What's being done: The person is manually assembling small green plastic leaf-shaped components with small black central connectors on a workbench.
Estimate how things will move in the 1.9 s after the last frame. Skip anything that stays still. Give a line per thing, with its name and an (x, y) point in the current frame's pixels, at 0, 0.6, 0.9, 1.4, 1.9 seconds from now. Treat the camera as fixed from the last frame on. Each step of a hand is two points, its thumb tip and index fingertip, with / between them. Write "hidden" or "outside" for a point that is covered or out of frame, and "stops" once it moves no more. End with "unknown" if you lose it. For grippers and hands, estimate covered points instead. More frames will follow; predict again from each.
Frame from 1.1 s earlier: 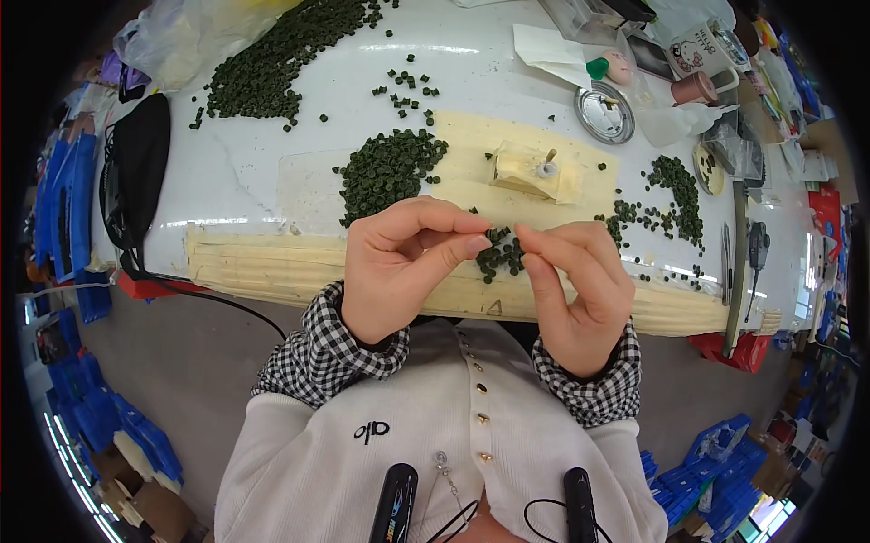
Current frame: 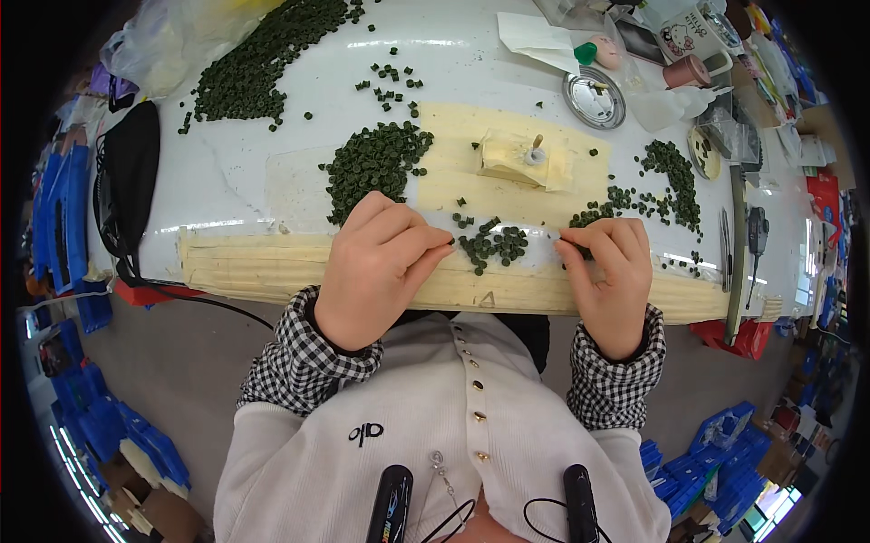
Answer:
small green plastic component: hidden hidden (559, 231) (543, 226) (518, 242)
left hand: (436, 248)/(442, 237) (402, 180)/(411, 166) (407, 176)/(416, 167) (412, 174)/(410, 170) (420, 202)/(424, 188)
right hand: (573, 244)/(577, 233) (559, 242)/(564, 233) (565, 240)/(576, 237) (552, 246)/(550, 230) (525, 255)/(514, 233)

